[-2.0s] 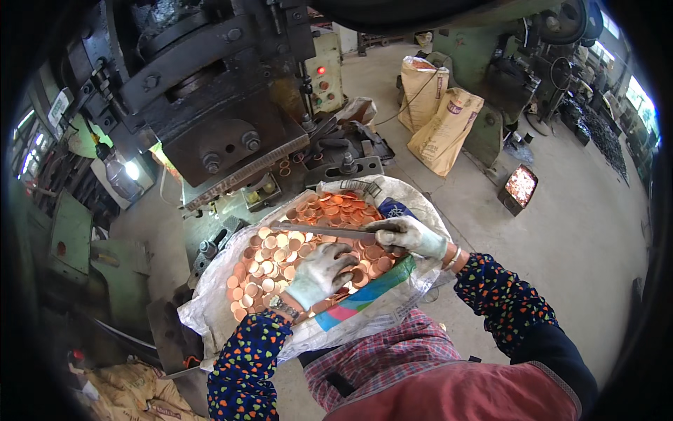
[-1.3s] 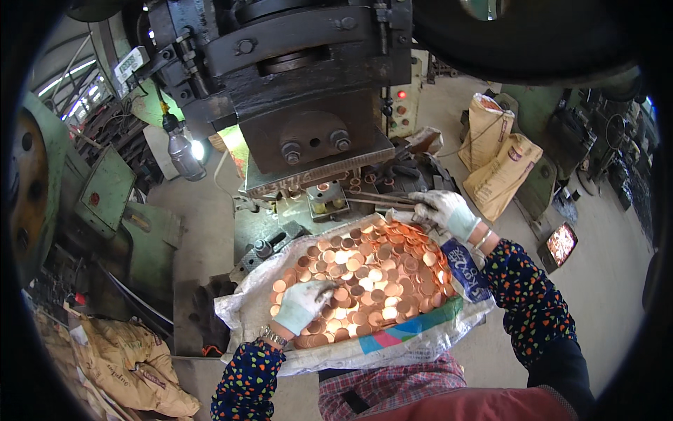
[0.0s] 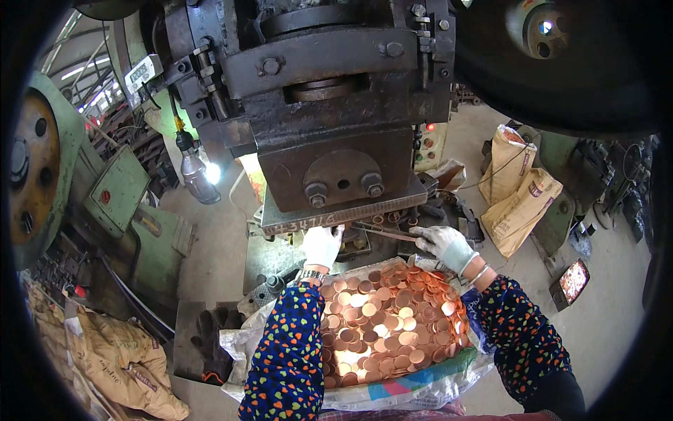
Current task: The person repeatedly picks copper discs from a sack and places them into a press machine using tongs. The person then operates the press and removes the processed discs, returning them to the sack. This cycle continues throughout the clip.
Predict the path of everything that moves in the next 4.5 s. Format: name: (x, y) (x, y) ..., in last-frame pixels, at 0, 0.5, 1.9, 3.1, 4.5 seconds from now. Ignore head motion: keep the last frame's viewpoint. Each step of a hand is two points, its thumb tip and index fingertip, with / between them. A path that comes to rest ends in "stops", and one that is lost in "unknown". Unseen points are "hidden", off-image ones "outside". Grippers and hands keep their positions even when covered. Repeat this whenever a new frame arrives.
metal tongs: (389, 232) (399, 272) (420, 266) (389, 225) (380, 237)
left hand: (342, 227)/(330, 230) (360, 322)/(358, 303) (338, 287)/(336, 282) (350, 226)/(339, 229) (347, 296)/(344, 288)
right hand: (416, 242)/(414, 232) (407, 283)/(398, 267) (445, 276)/(441, 266) (415, 232)/(412, 223) (404, 245)/(402, 237)

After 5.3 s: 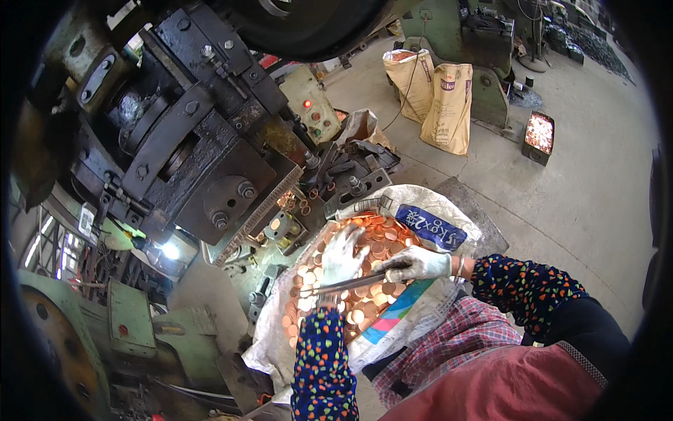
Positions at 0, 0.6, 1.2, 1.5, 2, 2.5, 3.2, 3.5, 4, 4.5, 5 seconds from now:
metal tongs: (352, 283) (352, 276) (304, 206) (302, 202) (308, 203) (308, 205) (325, 253) (349, 266) (350, 261) (337, 234) (297, 198)
copper disc: hidden hidden hidden hidden (314, 281) (276, 228) (273, 223) (273, 223) hidden hidden hidden
copper disc: hidden hidden hidden hidden hidden hidden hidden hidden hidden (303, 285) (281, 260)
left hand: (367, 250)/(361, 232) (352, 287)/(345, 276) (336, 303)/(322, 292) (332, 304)/(320, 296) (312, 281)/(314, 276) (278, 229)/(274, 233) (317, 288)/(307, 277) (330, 293)/(321, 281) (315, 285)/(310, 279) (304, 283)/(301, 281) (276, 261)/(276, 258)
right hand: (389, 278)/(376, 270) (394, 270)/(383, 263) (334, 199)/(326, 189) (321, 193)/(313, 185) (333, 195)/(326, 186) (333, 196)/(329, 189) (358, 240)/(352, 233) (381, 256)/(373, 249) (380, 255)/(375, 244) (373, 230)/(369, 229) (320, 191)/(313, 184)

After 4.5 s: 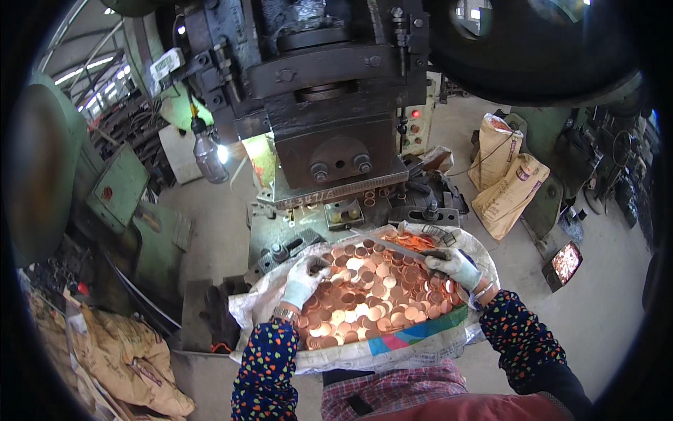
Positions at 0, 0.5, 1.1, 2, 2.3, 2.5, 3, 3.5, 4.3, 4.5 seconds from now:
metal tongs: (391, 245) (374, 193) (384, 193) (383, 249) (368, 263) (370, 269) (368, 264) (383, 231) (375, 210) (375, 215)
copper disc: (325, 272) (322, 237) (338, 202) hidden hidden hidden hidden hidden hidden hidden
left hand: (327, 270)/(325, 267) (317, 235)/(317, 232) (339, 203)/(324, 210) (348, 289)/(348, 274) (336, 284)/(337, 268) (325, 278)/(322, 260) (325, 277)/(320, 263) (316, 280)/(312, 274) (328, 213)/(313, 218) (335, 217)/(320, 219)
right hand: (427, 261)/(419, 257) (400, 200)/(395, 189) (403, 200)/(399, 190) (403, 256)/(397, 248) (398, 274)/(390, 266) (395, 275)/(388, 269) (394, 271)/(389, 264) (411, 243)/(406, 229) (405, 218)/(401, 208) (403, 222)/(400, 213)

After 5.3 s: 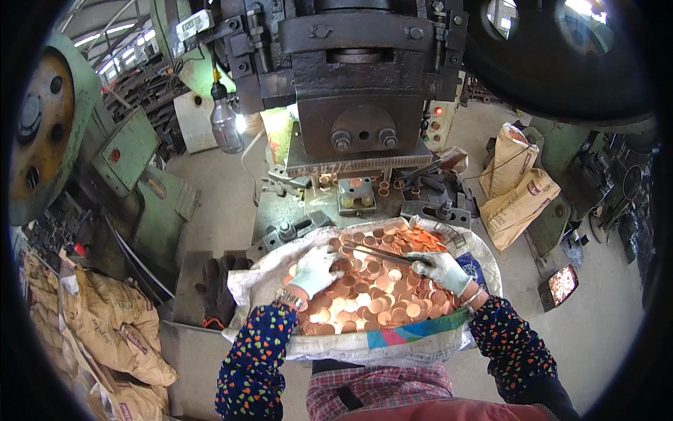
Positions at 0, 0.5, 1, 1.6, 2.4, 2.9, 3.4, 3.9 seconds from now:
metal tongs: (384, 254) (391, 265) (395, 249) (392, 182) (399, 185) (387, 194) (392, 254) (392, 254)
copper disc: hidden hidden (332, 257) (331, 208) (350, 186) (353, 183) (357, 178) hidden
left hand: (343, 274)/(341, 258) (347, 267)/(341, 257) (335, 257)/(334, 253) (325, 208)/(323, 207) (344, 190)/(336, 188) (349, 192)/(343, 190) (337, 266)/(338, 248) (344, 263)/(338, 250)
right hand: (416, 266)/(411, 256) (422, 278)/(419, 268) (430, 264)/(425, 255) (416, 190)/(413, 181) (424, 194)/(420, 185) (419, 207)/(416, 199) (423, 263)/(417, 255) (421, 265)/(420, 256)

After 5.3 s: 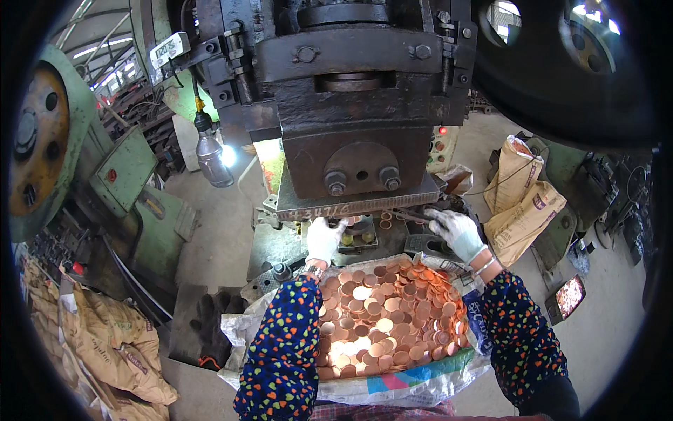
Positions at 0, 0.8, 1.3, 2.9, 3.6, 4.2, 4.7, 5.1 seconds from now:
metal tongs: (408, 216) (384, 252) (393, 294) (403, 207) (398, 219) (390, 216) (406, 254) (370, 279)
left hand: (346, 221)/(331, 218) (334, 247)/(332, 240) (313, 295)/(313, 289) (329, 298)/(327, 295) (352, 216)/(338, 220) (335, 305)/(332, 291) (323, 304)/(320, 288) (322, 292)/(319, 282)
right hand: (431, 225)/(429, 213) (422, 265)/(420, 255) (429, 302)/(425, 295) (422, 217)/(419, 206) (427, 231)/(424, 221) (420, 226)/(419, 218) (409, 268)/(403, 256) (398, 289)/(390, 281)

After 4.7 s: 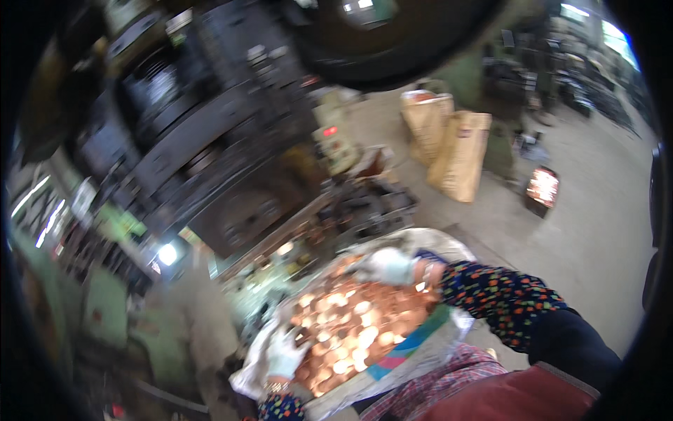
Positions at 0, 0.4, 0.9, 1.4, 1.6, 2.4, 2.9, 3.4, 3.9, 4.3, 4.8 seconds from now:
metal tongs: (347, 268) (331, 305) (317, 315) (358, 301) (362, 278) (339, 245) (330, 257) (361, 315) (365, 315) (363, 312) (358, 306)
left hand: (310, 342)/(300, 331) (306, 333)/(299, 326) (299, 318)/(292, 314) (289, 333)/(281, 330) (297, 339)/(288, 335) (292, 273)/(283, 274) (297, 269)/(291, 274) (319, 359)/(307, 342) (318, 369)/(308, 355) (306, 355)/(299, 348) (300, 355)/(300, 348)
right hand: (356, 278)/(347, 271) (359, 299)/(350, 296) (359, 318)/(344, 313) (379, 303)/(367, 294) (389, 275)/(378, 267) (359, 244)/(351, 234) (357, 253)/(353, 244) (392, 309)/(382, 302) (395, 311)/(389, 301) (393, 308)/(388, 299) (391, 300)/(386, 290)

